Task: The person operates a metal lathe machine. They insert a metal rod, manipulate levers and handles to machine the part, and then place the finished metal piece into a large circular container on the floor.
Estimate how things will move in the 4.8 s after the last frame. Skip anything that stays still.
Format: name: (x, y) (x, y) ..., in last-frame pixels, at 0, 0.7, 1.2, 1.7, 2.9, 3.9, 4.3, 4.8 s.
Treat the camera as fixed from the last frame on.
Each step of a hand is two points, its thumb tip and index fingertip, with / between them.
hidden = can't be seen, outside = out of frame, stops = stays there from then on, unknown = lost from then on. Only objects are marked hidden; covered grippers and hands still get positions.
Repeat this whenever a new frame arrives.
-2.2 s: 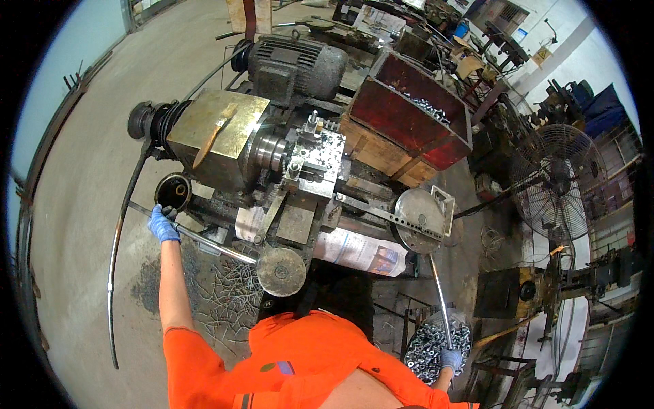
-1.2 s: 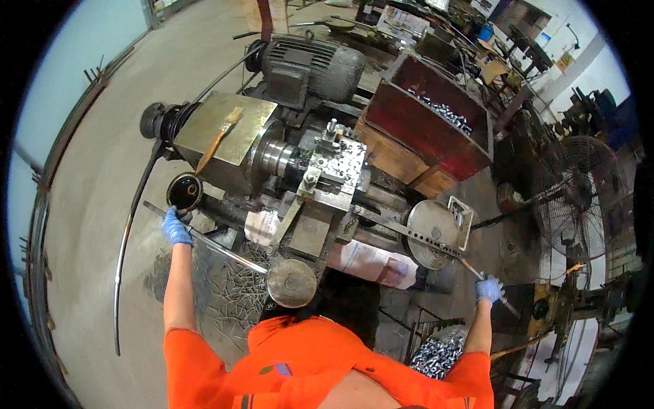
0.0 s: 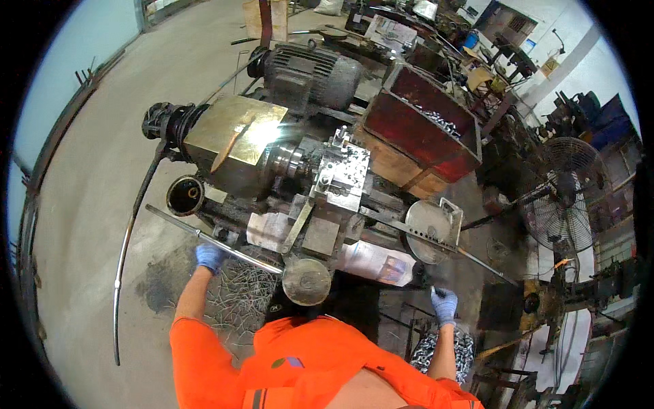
long bent metal clamping lever: (129, 233) (129, 242) (156, 241) (153, 242) (172, 213) stops
wooden-handled brush: (233, 141) (233, 141) (233, 141) (233, 141) (216, 129) (272, 164) (246, 130) (241, 136)
left hand: (225, 251)/(220, 250) (147, 220)/(144, 216) (151, 239)/(148, 254) (158, 241)/(149, 244) (219, 137)/(214, 132) (266, 176)/(262, 167) (231, 148)/(225, 136) (228, 210)/(221, 221)
right hand: (433, 289)/(437, 290) (314, 179)/(322, 167) (288, 173)/(307, 169) (304, 167)/(321, 157) (416, 255)/(422, 247) (423, 274)/(428, 269) (444, 292)/(448, 291) (455, 345)/(454, 351)

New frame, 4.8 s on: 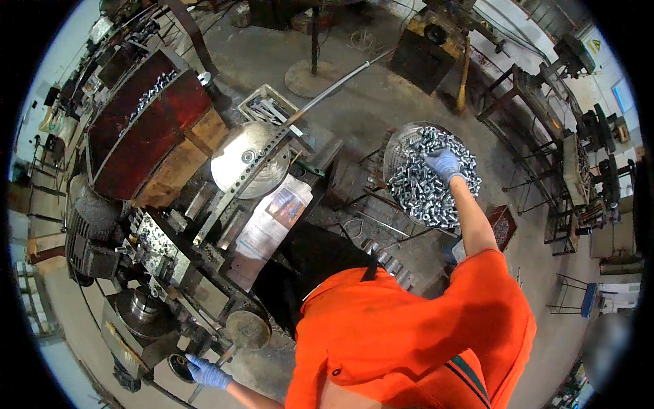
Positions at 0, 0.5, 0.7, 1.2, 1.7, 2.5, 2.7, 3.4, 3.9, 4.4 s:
long bent metal clamping lever: (179, 399) (179, 399) (179, 399) (179, 399) (179, 399) (179, 399) (179, 399) outside outside outside
small shiny metal fitting: hidden hidden hidden (380, 157) (227, 294) (205, 303) (205, 317) (152, 297) (152, 292) hidden
left hand: (188, 356)/(199, 359) (187, 357)/(198, 359) (187, 356)/(199, 361) (181, 359)/(187, 355) (224, 294)/(242, 280) (202, 299)/(212, 298) (205, 323)/(200, 315) outside outside outside
right hand: (419, 155)/(427, 157) (384, 169)/(394, 161) (387, 166)/(397, 159) (375, 163)/(380, 163) (256, 305)/(236, 303) (231, 325)/(219, 320) (221, 327)/(210, 321) (159, 305)/(159, 292) (161, 305)/(162, 286) (163, 312)/(157, 285)

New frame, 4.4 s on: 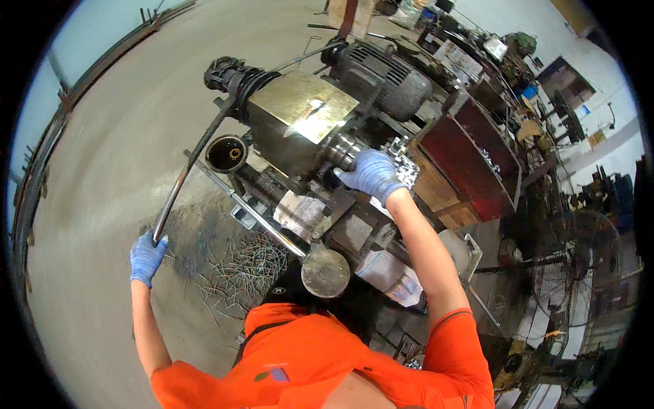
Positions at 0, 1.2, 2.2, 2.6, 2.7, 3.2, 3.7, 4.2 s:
long bent metal clamping lever: (163, 217) (157, 176) stops
steel feed lever with large disc: (479, 300) (479, 300) (466, 311) (451, 332) stops
lathe carriage with shiny tool block: (396, 174) (396, 174) (386, 180) stops
left hand: (164, 237)/(154, 239) (247, 219)/(242, 214) (197, 169)/(201, 171) (211, 167)/(212, 170) stops
right hand: (339, 173)/(362, 170) (454, 249)/(459, 247) (463, 315)/(468, 320) (445, 376)/(448, 380) (444, 377)/(445, 383) (439, 380)/(443, 383) stops

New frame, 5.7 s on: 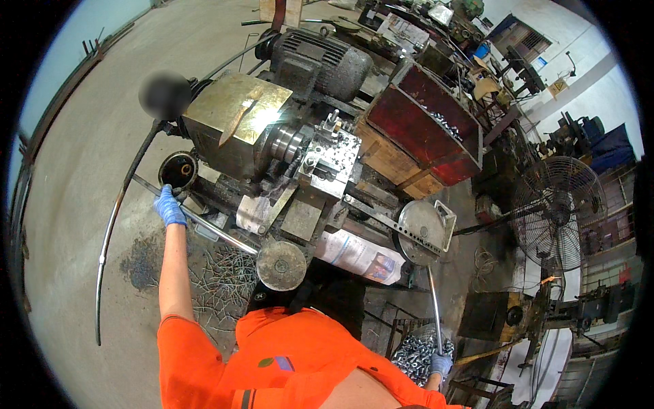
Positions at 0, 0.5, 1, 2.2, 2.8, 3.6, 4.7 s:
steel feed lever with large disc: (435, 302) (436, 303) (435, 302) (433, 304) (433, 304) (445, 293) (464, 265)
left hand: (168, 184)/(171, 185) (169, 183)/(172, 184) (168, 183)/(172, 184) (168, 182)/(172, 184) (168, 182)/(171, 184) (166, 186)/(170, 188) (211, 219)/(201, 221)
right hand: (437, 355)/(441, 359) (433, 357)/(442, 357) (432, 358)/(440, 359) (429, 360)/(435, 362) (429, 360)/(435, 363) (447, 300)/(454, 305) (396, 303)/(402, 306)

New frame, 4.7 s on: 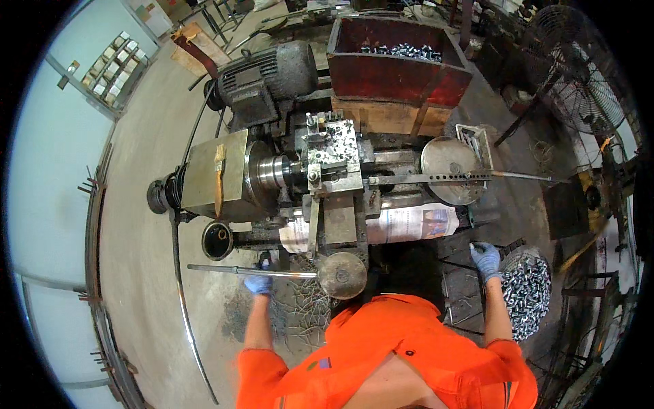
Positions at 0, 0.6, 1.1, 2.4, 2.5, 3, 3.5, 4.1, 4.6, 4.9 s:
long bent metal clamping lever: (180, 286) (180, 286) (180, 286) (194, 281) (193, 282) (191, 281) (187, 268) (183, 253) (192, 282) (195, 284)
small shiny metal fitting: hidden hidden hidden (312, 150) (354, 127) hidden hidden hidden hidden hidden
small shiny metal fitting: hidden hidden hidden hidden hidden hidden hidden hidden (525, 241) (464, 195)
left hand: (267, 262)/(261, 268) (266, 276)/(261, 277) (168, 311)/(165, 309) (205, 285)/(203, 291) (206, 286)/(204, 292) (198, 281)/(196, 288) (197, 275)/(202, 281) (192, 284)/(196, 289) (194, 281)/(196, 292) (202, 284)/(203, 289)
right hand: (470, 246)/(478, 244) (449, 196)/(454, 189) (288, 192)/(300, 174) (306, 157)/(329, 151) (338, 128)/(361, 126) (394, 159)/(398, 140) (496, 253)/(500, 256) (513, 247)/(516, 254) (525, 241)/(518, 238) (462, 203)/(457, 199)

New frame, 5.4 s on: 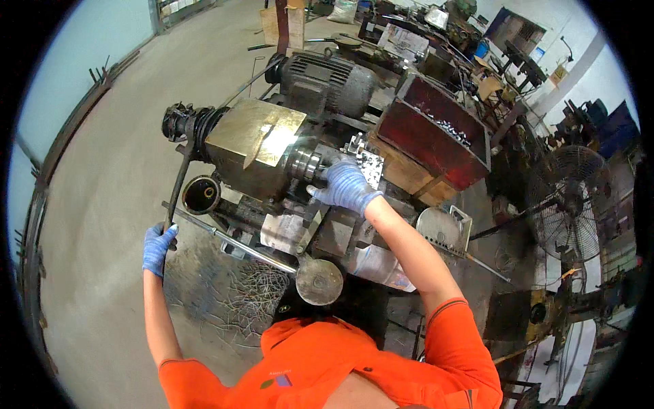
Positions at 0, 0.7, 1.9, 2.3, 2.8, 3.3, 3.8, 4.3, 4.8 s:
long bent metal clamping lever: (168, 225) (165, 231) (141, 234) stops
wooden-handled brush: (261, 140) (261, 140) (261, 140) (259, 150) (319, 179) (268, 160) (265, 146) stops
left hand: (175, 226)/(174, 228) (173, 237)/(169, 237) (183, 187)/(171, 169) (259, 165)/(250, 149) (317, 187)/(310, 182) (269, 171)/(262, 162) (184, 205)/(185, 203) (227, 247)/(222, 242) (213, 233)/(208, 227)
right hand: (311, 192)/(328, 176) (299, 149)/(315, 162) (357, 195)/(362, 193) (404, 291)/(406, 288) (401, 292)/(401, 289) (406, 289)/(407, 286) (421, 290)/(423, 289) (423, 292)/(424, 293) (469, 274)/(482, 267)

